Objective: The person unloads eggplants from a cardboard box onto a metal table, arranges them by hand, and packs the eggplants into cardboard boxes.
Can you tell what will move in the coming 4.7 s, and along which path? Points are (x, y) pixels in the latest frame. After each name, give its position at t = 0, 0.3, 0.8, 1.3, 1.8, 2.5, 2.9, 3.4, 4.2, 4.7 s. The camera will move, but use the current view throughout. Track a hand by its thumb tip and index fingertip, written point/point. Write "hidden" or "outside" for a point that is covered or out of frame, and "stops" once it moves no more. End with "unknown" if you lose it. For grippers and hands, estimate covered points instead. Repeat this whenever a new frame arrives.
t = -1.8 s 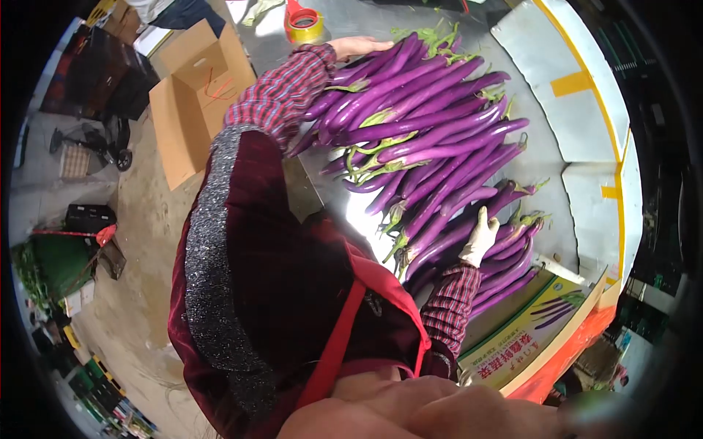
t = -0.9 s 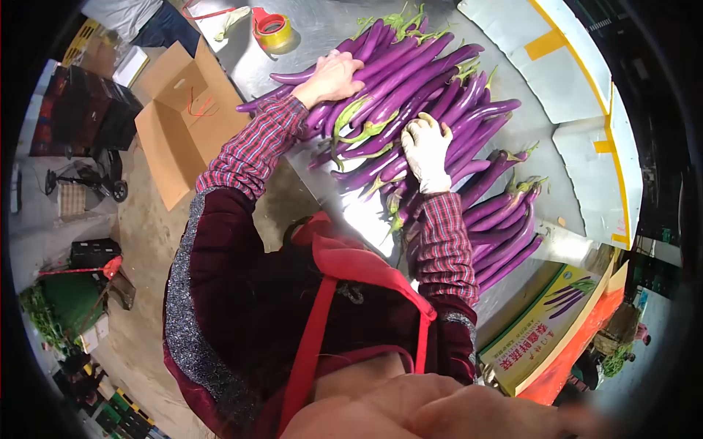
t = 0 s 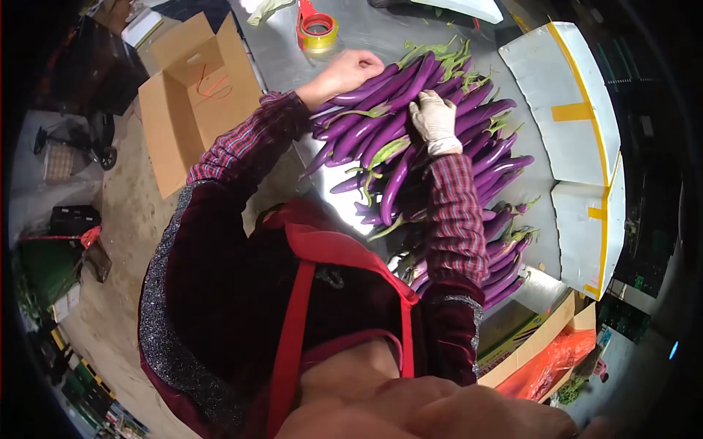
printed cardboard eggplant box: (533, 346) (533, 346) (533, 346) (533, 346) (533, 346) (533, 346) (577, 275) (589, 293) (590, 363) (590, 363)
long dark purple eggplant: hidden hidden hidden (437, 92) (438, 135) hidden hidden hidden (449, 194) (436, 211)
slender light purple eggplant: hidden hidden hidden hidden hidden (368, 27) (368, 27) (368, 27) (368, 27) (355, 56)
left hand: (383, 71)/(380, 67) (394, 93)/(387, 76) (362, 78)/(369, 80) (366, 89)/(374, 88) (373, 86)/(383, 84) (489, 240)/(520, 223) (530, 427)/(563, 406) (520, 435)/(551, 418) (369, 98)/(372, 86) (342, 76)/(342, 76)
right hand: (410, 102)/(418, 96) (404, 107)/(416, 102) (429, 130)/(436, 124) (420, 99)/(439, 93) (451, 99)/(448, 96) (450, 160)/(457, 150) (454, 161)/(459, 153) (455, 161)/(458, 156) (478, 171)/(472, 164) (474, 172)/(467, 166)

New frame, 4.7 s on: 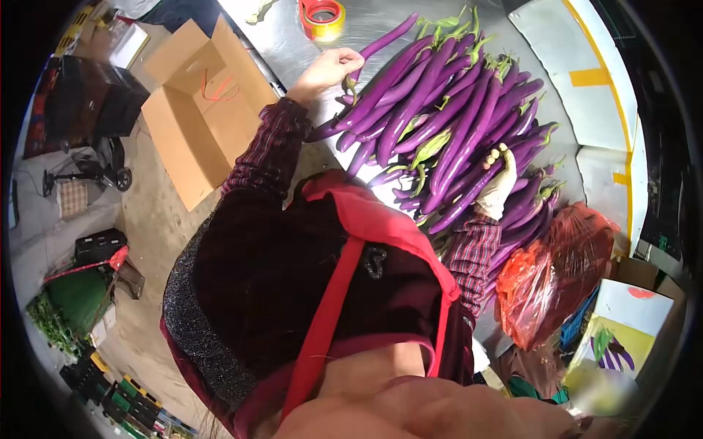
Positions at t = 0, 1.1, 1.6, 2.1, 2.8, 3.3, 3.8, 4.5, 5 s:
long dark purple eggplant: (475, 191) hidden (480, 189) (477, 192) (470, 194) (470, 200) (481, 211) hidden hidden
slender light purple eggplant: (380, 45) (480, 101) (540, 138) (535, 140) (521, 142) (529, 149) (554, 187) hidden hidden
left hand: (362, 63)/(362, 63) (451, 111)/(489, 103) (398, 83)/(391, 68) (398, 99)/(401, 70) (380, 93)/(383, 80) (387, 89)/(405, 79) (375, 120)/(380, 98) (387, 114)/(382, 73) (395, 104)/(381, 72)
right hand: (508, 149)/(501, 143) (470, 129)/(492, 113) (507, 157)/(505, 155) (501, 163)/(501, 160) (493, 167)/(494, 166) (496, 170)/(494, 171) (509, 188)/(509, 187) (487, 178)/(501, 178) (505, 203)/(518, 198)

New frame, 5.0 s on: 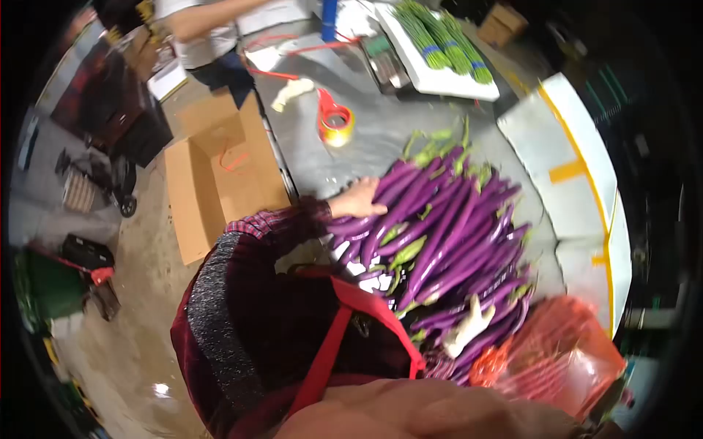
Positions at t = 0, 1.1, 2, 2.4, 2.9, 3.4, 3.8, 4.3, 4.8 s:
red tape dispenser with yellow tape: (335, 122) (335, 122) (337, 114) (341, 132) (344, 146) stops
curved purple eggplant: hidden (449, 352) (449, 342) (446, 350) (445, 383) outside outside outside hidden
left hand: (384, 211)/(376, 182) (354, 167)/(347, 145) (353, 133)/(345, 113) (359, 150)/(345, 128) (454, 248)/(464, 236) (440, 354)/(448, 352) (423, 413)/(430, 410) (403, 427)/(409, 426) (404, 419)/(414, 416)
right hand: (472, 300)/(486, 295) (452, 349)/(450, 346) (457, 334)/(458, 336) (456, 342)/(458, 341) (433, 389)/(435, 386) outside outside outside outside

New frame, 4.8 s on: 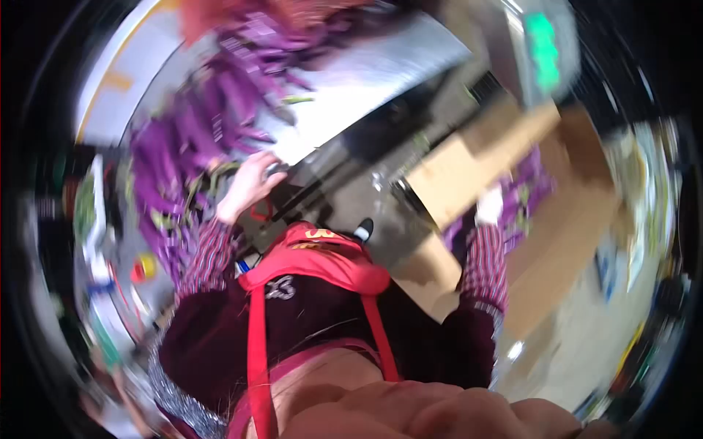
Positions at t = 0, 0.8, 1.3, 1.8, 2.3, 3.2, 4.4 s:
bunch of long purple eggplants: hidden (266, 27) (232, 29) (165, 71) (194, 75) (167, 37) (232, 66)
left hand: (281, 175)/(279, 162) (260, 63)/(254, 61) (238, 43)/(239, 50) (165, 107)/(168, 104) (195, 104)/(194, 103) (186, 74)/(181, 69) (241, 70)/(234, 76)
right hand: (477, 186)/(487, 186) (501, 148)/(499, 148) (295, 65)/(299, 64) (255, 34)/(259, 13) outside (259, 49)/(267, 30) (264, 38)/(270, 17)

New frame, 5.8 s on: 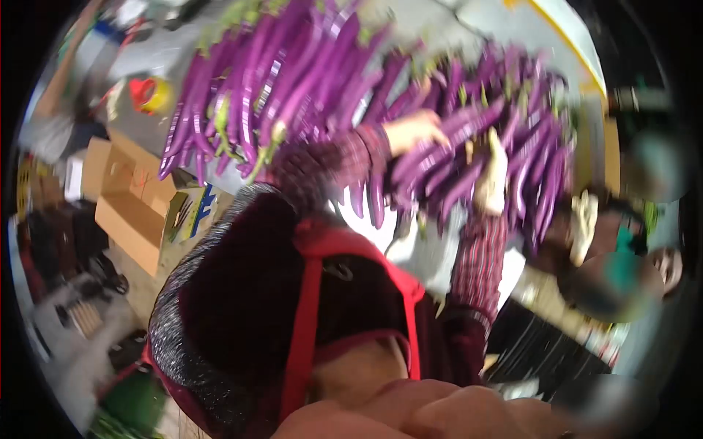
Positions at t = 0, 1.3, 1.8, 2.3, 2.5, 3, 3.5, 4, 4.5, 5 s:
bunch of long purple eggplants: (445, 143) (431, 139) (421, 138) (415, 135) (410, 135) (397, 133) stops
long purple eggplant: hidden hidden (530, 147) (456, 139) (432, 112) stops
left hand: (443, 142)/(449, 137) (443, 131)/(457, 125) (426, 129)/(445, 136) (410, 120)/(436, 129) (407, 121)/(428, 128) (396, 114)/(416, 124) (399, 115)/(418, 124) (398, 116)/(418, 123) (398, 118)/(416, 126) (395, 120)/(414, 128)
right hand: (494, 133)/(484, 138) (471, 176)/(478, 175) (514, 169)/(520, 171) (488, 159)/(505, 155) (501, 140)/(521, 137) (508, 125)/(522, 124) (482, 101)/(496, 97) (501, 86)/(512, 90) (478, 88)/(498, 81) (472, 79)/(480, 59)

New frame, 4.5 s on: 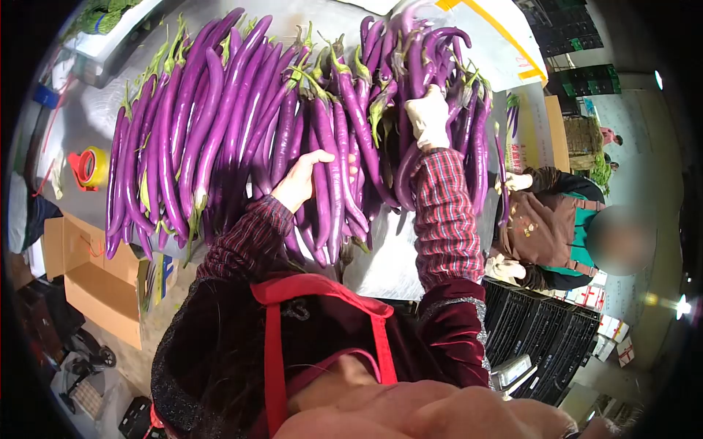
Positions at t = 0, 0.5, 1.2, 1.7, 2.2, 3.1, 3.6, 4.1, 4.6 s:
bunch of long purple eggplants: (334, 170) (333, 170) (334, 174) (317, 173) (293, 167) (341, 173) (376, 173) (405, 202) (397, 327)
handful of purple eggplants: (415, 93) (409, 99) (479, 129) (487, 177) (349, 107) hidden hidden hidden hidden
left hand: (329, 157)/(350, 159) (327, 158)/(347, 159) (330, 169)/(349, 160) (316, 185)/(340, 163) (282, 153)/(312, 144) (330, 136)/(375, 127) (380, 150)/(398, 152) (401, 176)/(418, 161) (404, 304)/(409, 285)
right hand: (409, 102)/(429, 89) (401, 98)/(408, 73) (500, 96)/(496, 85) (583, 111)/(575, 94) (351, 117)/(360, 111) (436, 209)/(444, 206) (403, 179)/(413, 165) (427, 210)/(421, 183) (375, 368)/(425, 323)

